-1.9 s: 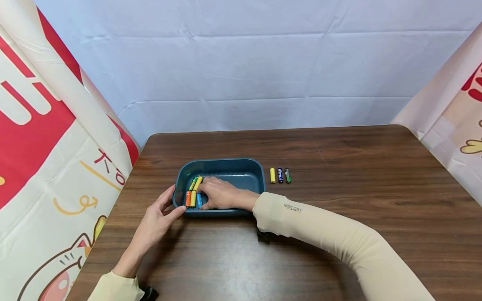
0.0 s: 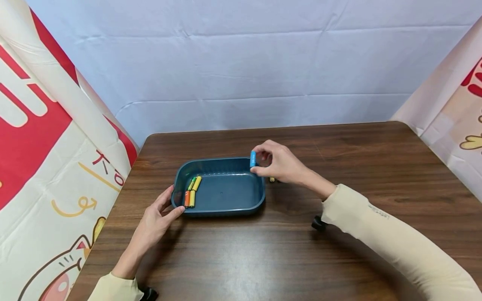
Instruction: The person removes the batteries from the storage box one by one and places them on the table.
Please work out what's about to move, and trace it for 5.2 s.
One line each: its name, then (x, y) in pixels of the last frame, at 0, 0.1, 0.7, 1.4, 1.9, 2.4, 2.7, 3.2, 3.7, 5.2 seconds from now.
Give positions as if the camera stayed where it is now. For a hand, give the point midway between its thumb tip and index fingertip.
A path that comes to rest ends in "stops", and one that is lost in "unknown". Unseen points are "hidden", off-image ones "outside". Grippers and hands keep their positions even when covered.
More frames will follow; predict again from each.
light blue battery: (253, 160) (262, 156) (297, 166) (295, 172) stops
right hand: (258, 163) (267, 160) (301, 168) (299, 174) (300, 174) (300, 173) (300, 173) (299, 167) (264, 155) (203, 184)

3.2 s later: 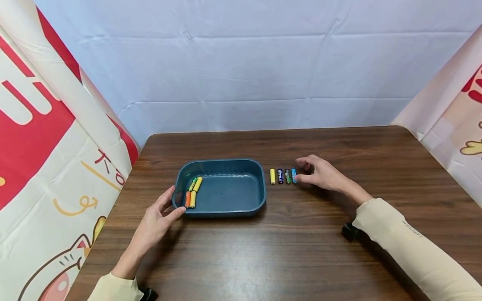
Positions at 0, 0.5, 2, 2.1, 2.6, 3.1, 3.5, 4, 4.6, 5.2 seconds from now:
yellow battery: (198, 184) (198, 184) (197, 184) (196, 184) (197, 184) (197, 184) (197, 184) (197, 183) (198, 183) (205, 170)
right hand: (300, 169) (265, 156) (204, 185) (204, 186) (203, 189) (203, 189) (203, 189) (204, 189) (203, 186) (210, 173)

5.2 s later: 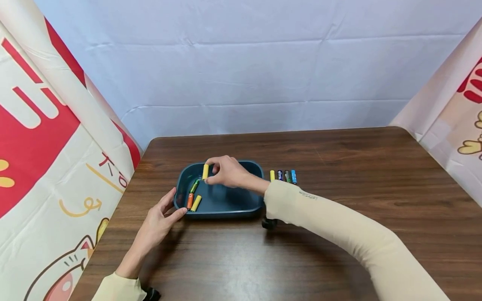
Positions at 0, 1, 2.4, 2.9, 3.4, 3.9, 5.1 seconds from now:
yellow battery: (206, 171) (290, 159) (300, 176) stops
right hand: (211, 174) (296, 163) (306, 177) (306, 176) (306, 176) (306, 174) (214, 186)

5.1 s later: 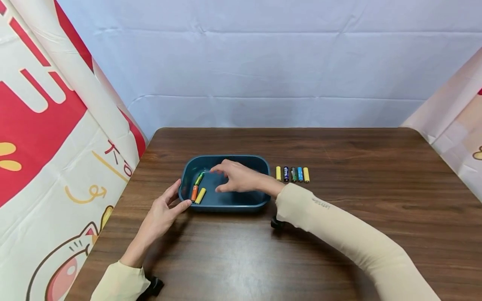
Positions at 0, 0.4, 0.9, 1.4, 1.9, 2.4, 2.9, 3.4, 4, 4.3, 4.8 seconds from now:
yellow battery: (200, 196) (200, 196) (198, 198) (198, 198) (197, 198) (197, 198) (199, 195) (198, 190) (207, 178) (230, 170) (275, 157)
right hand: (219, 181) (211, 193) (206, 199) (204, 198) (203, 199) (203, 199) (205, 199) (204, 194) (213, 180) (236, 173) (280, 161)

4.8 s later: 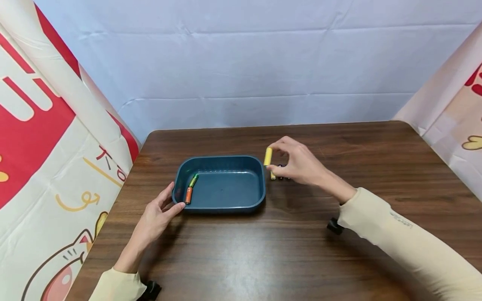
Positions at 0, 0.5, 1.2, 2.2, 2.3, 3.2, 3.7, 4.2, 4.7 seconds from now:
yellow battery: (268, 156) (307, 162) (310, 171) (308, 172) stops
right hand: (273, 160) (313, 164) (315, 172) (314, 172) (314, 172) (314, 173) (314, 170) (278, 159) (215, 176)

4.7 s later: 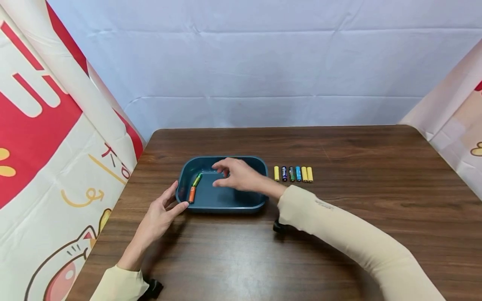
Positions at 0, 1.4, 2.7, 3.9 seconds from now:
orange battery: (192, 195) (191, 194) (190, 191) (253, 154)
right hand: (219, 176) (198, 200) (196, 193) (258, 158)

